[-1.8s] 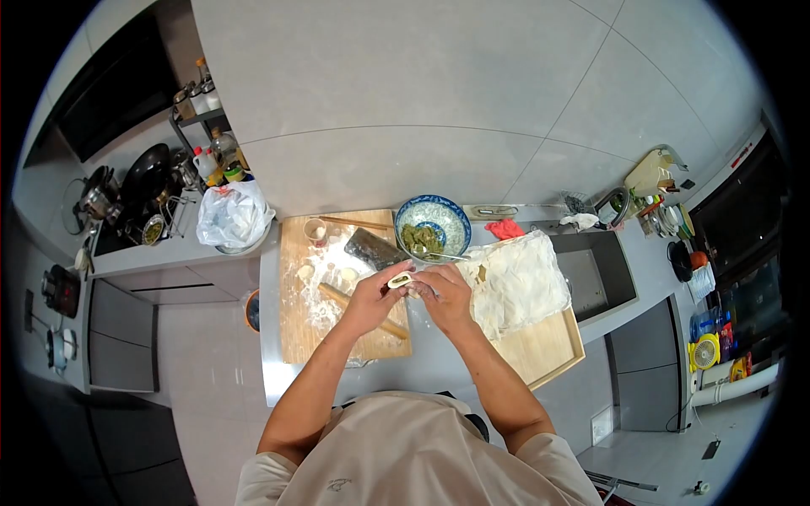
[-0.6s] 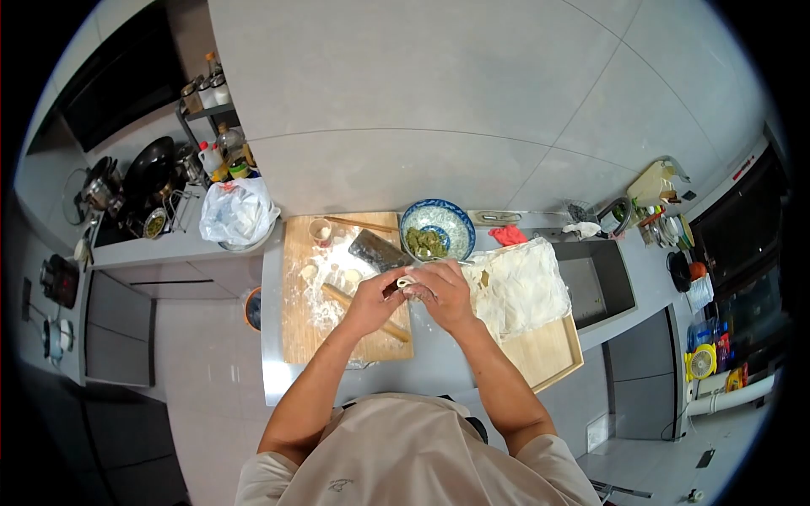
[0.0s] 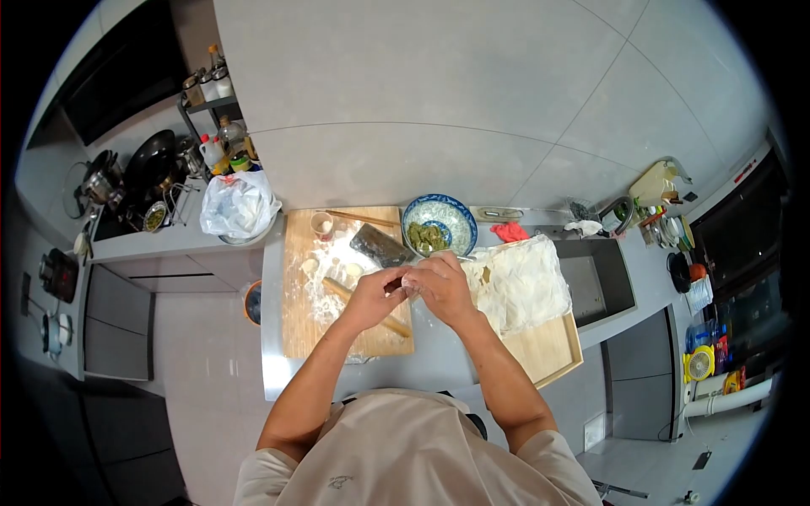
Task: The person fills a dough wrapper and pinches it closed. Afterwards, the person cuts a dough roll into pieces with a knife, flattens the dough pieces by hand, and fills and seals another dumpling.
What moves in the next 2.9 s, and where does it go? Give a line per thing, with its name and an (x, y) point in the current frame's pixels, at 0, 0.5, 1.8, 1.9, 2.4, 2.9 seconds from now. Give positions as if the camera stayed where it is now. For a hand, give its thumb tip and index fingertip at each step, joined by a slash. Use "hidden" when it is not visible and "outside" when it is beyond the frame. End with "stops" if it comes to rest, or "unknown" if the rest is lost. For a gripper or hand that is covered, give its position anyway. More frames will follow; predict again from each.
dumpling with green filling: (408, 282) (406, 281) (406, 273) (405, 273) (398, 274) (368, 300)
left hand: (407, 291)/(413, 270) (410, 290)/(411, 272) (409, 282)/(408, 259) (407, 281)/(407, 258) (399, 279)/(399, 260) (369, 308)/(369, 288)
right hand: (413, 283)/(411, 275) (413, 280)/(410, 271) (422, 274)/(422, 264) (424, 276)/(425, 265) (415, 279)/(419, 271) (377, 301)/(376, 283)

